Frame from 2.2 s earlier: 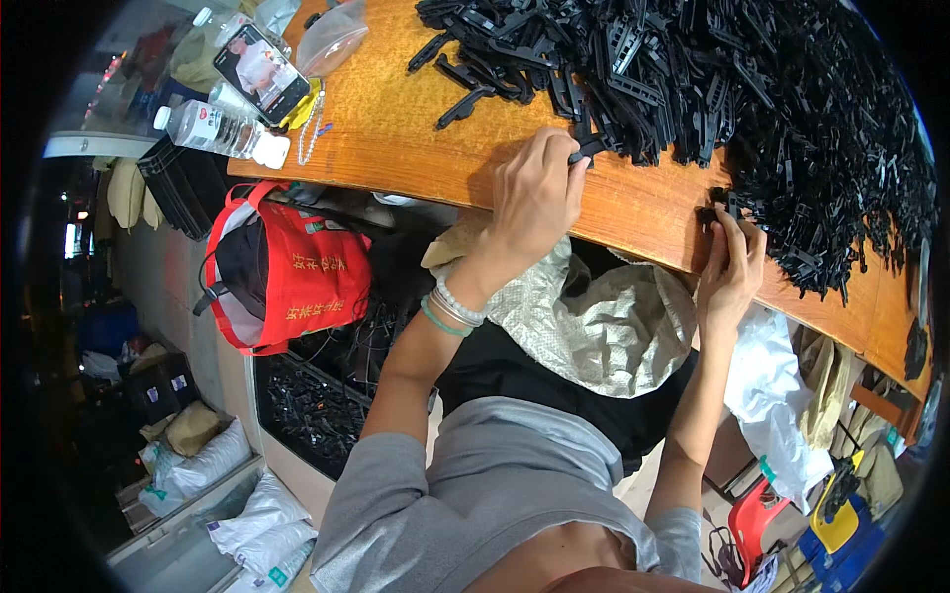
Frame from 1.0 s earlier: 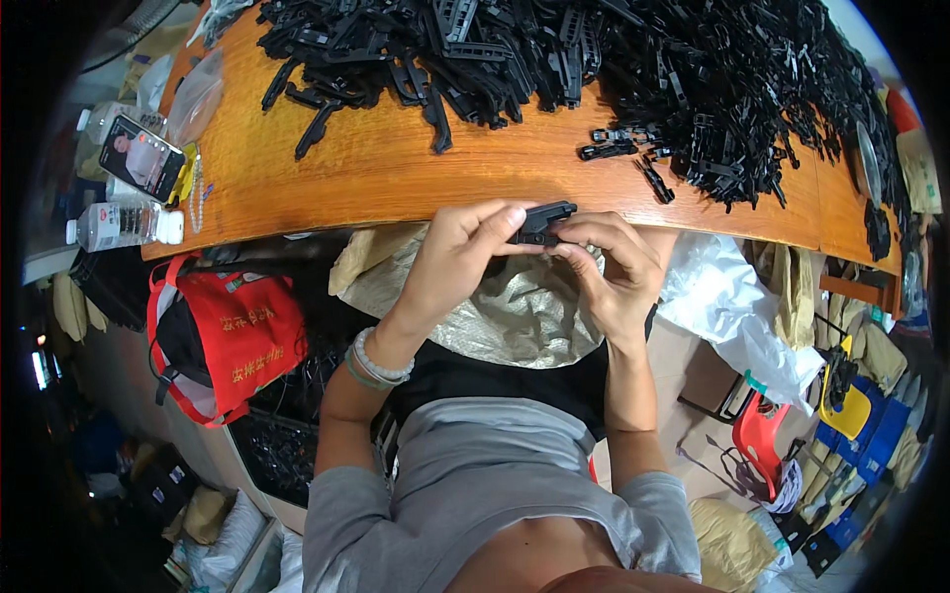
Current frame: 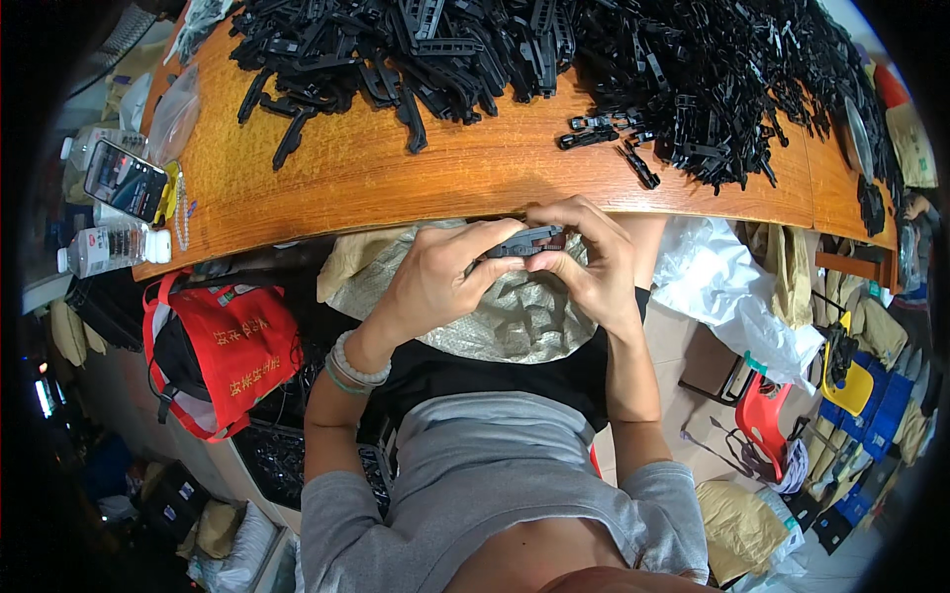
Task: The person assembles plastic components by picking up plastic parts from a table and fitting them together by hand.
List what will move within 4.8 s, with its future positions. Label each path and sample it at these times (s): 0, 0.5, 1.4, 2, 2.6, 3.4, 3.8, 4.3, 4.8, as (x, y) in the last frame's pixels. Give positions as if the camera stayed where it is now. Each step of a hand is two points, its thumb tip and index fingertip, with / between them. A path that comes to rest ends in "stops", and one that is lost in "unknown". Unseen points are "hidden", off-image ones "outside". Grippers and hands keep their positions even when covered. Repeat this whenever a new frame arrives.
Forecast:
long black plastic lever: (413, 123) (404, 131) (524, 184) (539, 225) (519, 233) hidden hidden hidden hidden
small black plastic clip part: (586, 138) (574, 138) (536, 218) (556, 241) (538, 244) hidden hidden hidden hidden
long black plastic lever: hidden hidden hidden hidden hidden (421, 79) (404, 93) (493, 182) (517, 177)
small black plastic clip part: hidden hidden (556, 144) (556, 144) (556, 144) (559, 146) (554, 145) (502, 214) (516, 208)
left hand: (518, 268)/(515, 226) (399, 138)/(421, 120) (499, 205)/(523, 181) (536, 260)/(532, 205) (517, 260)/(515, 216) (426, 87)/(436, 67) (416, 110)/(394, 94) (458, 156)/(485, 151) (503, 191)/(516, 174)
right hand: (526, 255)/(534, 225) (587, 151)/(580, 125) (560, 227)/(557, 211) (544, 251)/(560, 195) (528, 245)/(536, 211) (568, 156)/(563, 136) (552, 156)/(548, 140) (529, 221)/(523, 202) (539, 215)/(544, 199)

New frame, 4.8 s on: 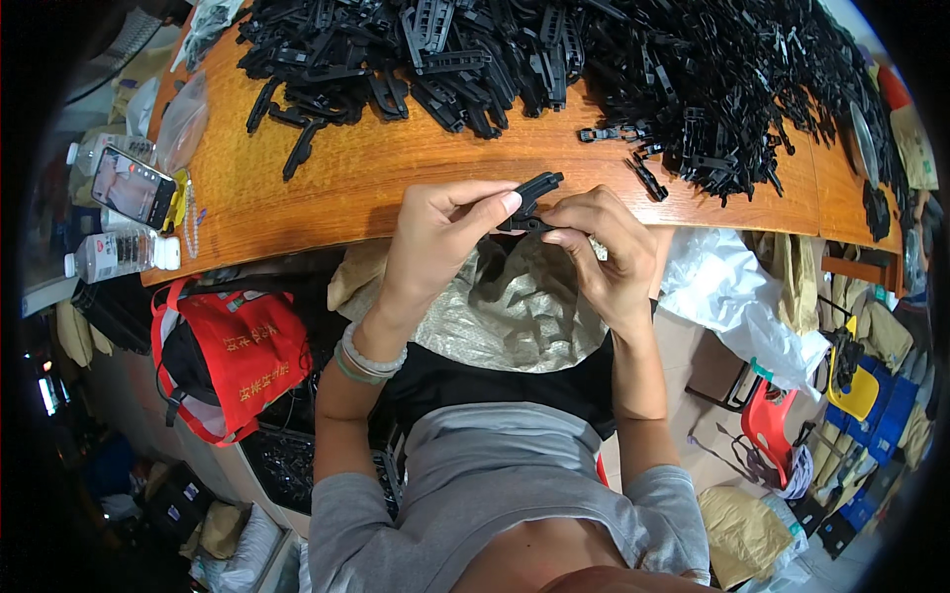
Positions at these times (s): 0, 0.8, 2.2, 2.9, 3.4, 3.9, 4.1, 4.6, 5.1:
long black plastic lever: (527, 193) (532, 232) hidden hidden hidden hidden hidden hidden hidden
small black plastic clip part: (527, 225) (548, 246) hidden hidden hidden hidden hidden hidden hidden
long black plastic lever: hidden hidden (446, 78) (541, 175) (522, 211) (528, 223) (505, 271) hidden hidden
small black plastic clip part: (601, 133) (601, 133) (569, 137) (541, 202) (532, 230) (545, 234) (518, 276) hidden hidden
long black plastic lever: hidden hidden hidden hidden (438, 118) (438, 118) (438, 118) (442, 140) (411, 136)
small black plastic clip part: (647, 178) (647, 178) (647, 178) (647, 178) (647, 178) (647, 178) (647, 178) (601, 172) (583, 160)
left hand: (514, 207)/(526, 189) (527, 259)/(533, 212) (460, 77)/(449, 47) (526, 197)/(535, 184) (522, 242)/(525, 196) (521, 251)/(525, 211) (484, 204)/(490, 185) (435, 160)/(443, 140) (410, 142)/(391, 151)
right hand: (549, 230)/(554, 215) (543, 251)/(552, 212) (594, 153)/(582, 130) (569, 203)/(560, 185) (549, 222)/(551, 179) (545, 231)/(548, 203) (542, 254)/(533, 240) (596, 191)/(602, 175) (586, 172)/(590, 148)

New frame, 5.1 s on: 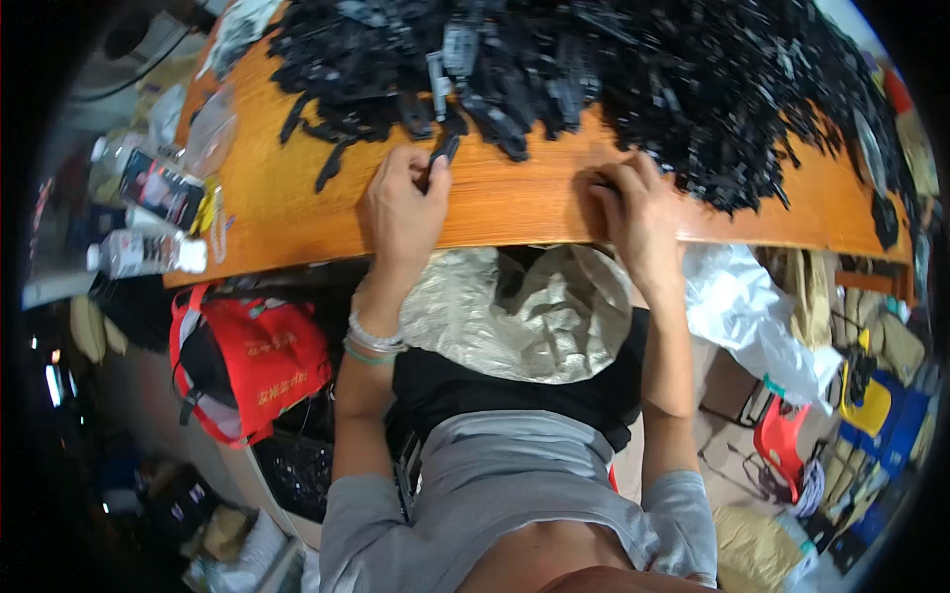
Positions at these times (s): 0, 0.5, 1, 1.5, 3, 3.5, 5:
long black plastic lever: (442, 154) (501, 199) (530, 227) (553, 250) hidden hidden hidden
small black plastic clip part: (603, 181) (541, 233) (534, 246) (565, 262) hidden hidden hidden
bunch of black plastic levers: (505, 62) (505, 62) (505, 62) (505, 62) (538, 122) (536, 132) (522, 144)
left hand: (441, 159)/(423, 167) (485, 183)/(486, 186) (547, 257)/(542, 223) (549, 279)/(549, 231) (550, 90)/(542, 56) (500, 144)/(513, 124) (485, 219)/(503, 189)
right hand: (606, 192)/(610, 170) (569, 220)/(557, 216) (566, 233)/(555, 226) (565, 258)/(582, 212) (585, 124)/(584, 95) (606, 146)/(604, 118) (614, 219)/(625, 203)

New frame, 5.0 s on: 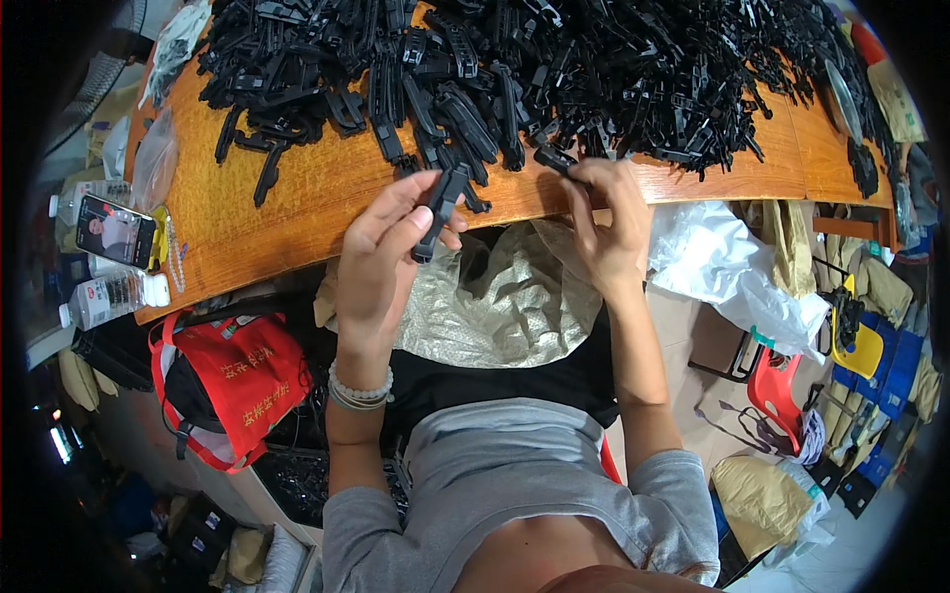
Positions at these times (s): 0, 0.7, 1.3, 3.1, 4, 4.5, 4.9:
long black plastic lever: (439, 211) (506, 247) (510, 266) hidden hidden hidden hidden
small black plastic clip part: (557, 160) (509, 267) (527, 274) hidden hidden hidden hidden
long black plastic lever: hidden (416, 194) (416, 194) (493, 263) hidden hidden hidden
small black plastic clip part: hidden (568, 165) (568, 165) (510, 282) hidden hidden hidden
long black plastic lever: hidden (431, 160) (431, 160) (431, 160) (431, 160) (427, 162) (426, 180)
left hand: (420, 210)/(437, 174) (496, 283)/(493, 234) (503, 293)/(507, 249) (496, 293)/(492, 241) (454, 245)/(453, 220) (431, 190)/(441, 157) (425, 174)/(416, 155)
right hand: (565, 188)/(574, 169) (520, 276)/(525, 243) (517, 281)/(522, 249) (508, 278)/(524, 244) (543, 218)/(545, 196) (587, 143)/(589, 125) (583, 158)/(582, 142)

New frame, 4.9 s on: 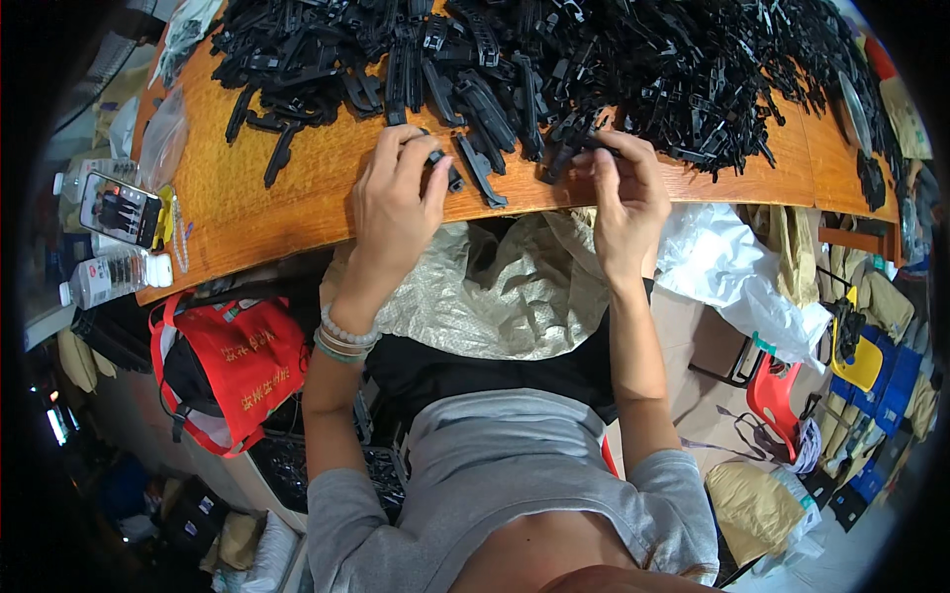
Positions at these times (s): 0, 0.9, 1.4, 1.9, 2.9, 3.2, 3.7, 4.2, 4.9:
long black plastic lever: (442, 168) (506, 201) (521, 221) (519, 251) hidden hidden hidden hidden hidden
small black plastic clip part: (597, 145) (534, 244) (531, 242) (540, 260) hidden hidden hidden hidden hidden
long black plastic lever: (478, 170) (478, 170) (478, 170) (478, 170) (478, 170) (456, 160) (493, 211) (505, 227) (523, 246)
small black plastic clip part: (558, 160) (558, 160) (558, 160) (558, 160) (558, 160) (552, 157) (505, 253) (513, 246) (535, 262)
left hand: (440, 162)/(432, 142) (485, 189)/(501, 177) (515, 257)/(518, 207) (519, 272)/(523, 226) (493, 203)/(466, 196) (456, 169)/(443, 175) (480, 209)/(493, 200) (508, 257)/(513, 218) (525, 279)/(520, 228)
right hand: (600, 154)/(600, 137) (577, 225)/(569, 209) (544, 249)/(551, 218) (537, 258)/(545, 229) (526, 247)/(528, 222) (575, 169)/(566, 141) (537, 245)/(534, 228) (537, 247)/(533, 228) (536, 265)/(542, 214)

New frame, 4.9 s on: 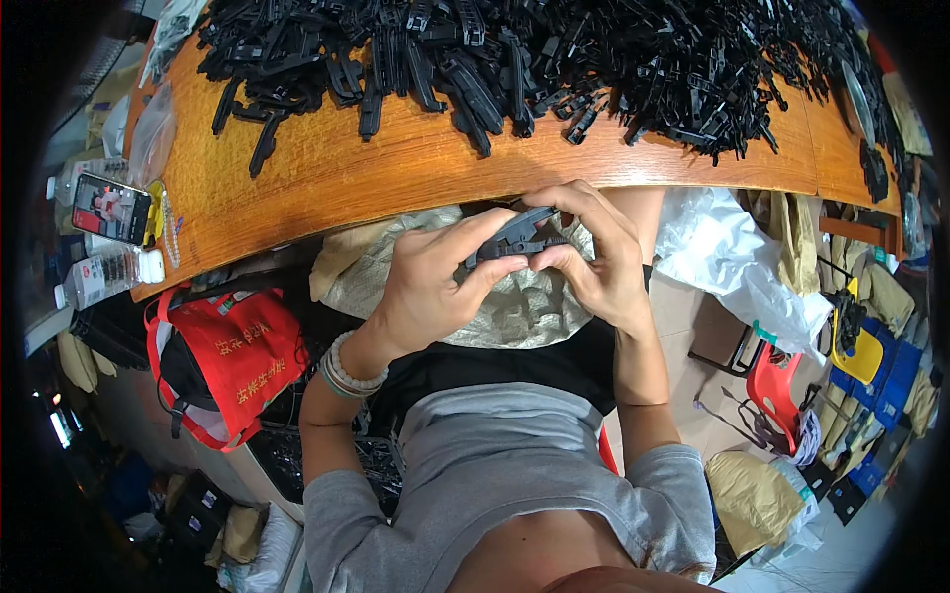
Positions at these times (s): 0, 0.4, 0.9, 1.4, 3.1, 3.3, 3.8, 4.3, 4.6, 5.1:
long black plastic lever: (472, 129) (472, 129) (472, 129) (476, 127) (520, 223) (513, 220) hidden hidden hidden hidden
small black plastic clip part: (582, 123) (582, 123) (582, 123) (582, 123) (541, 231) (535, 228) hidden hidden hidden hidden
long black plastic lever: hidden hidden hidden hidden (477, 113) (477, 113) (486, 120) (477, 134) (477, 126) (526, 188)
small black plastic clip part: hidden hidden hidden hidden (581, 112) (581, 112) (578, 112) (584, 126) (575, 171) (553, 203)
left hand: (517, 265)/(512, 212) (518, 264)/(511, 216) (513, 259)/(511, 218) (457, 142)/(473, 123) (520, 254)/(522, 204) (513, 249)/(516, 203) (476, 125)/(478, 113) (461, 145)/(465, 133) (477, 133)/(474, 113) (540, 204)/(546, 174)
right hand: (528, 251)/(534, 196) (527, 255)/(530, 202) (527, 249)/(529, 215) (568, 185)/(560, 157) (531, 238)/(541, 200) (527, 235)/(535, 197) (602, 125)/(597, 111) (593, 151)/(591, 132) (593, 175)/(595, 158) (550, 205)/(555, 188)

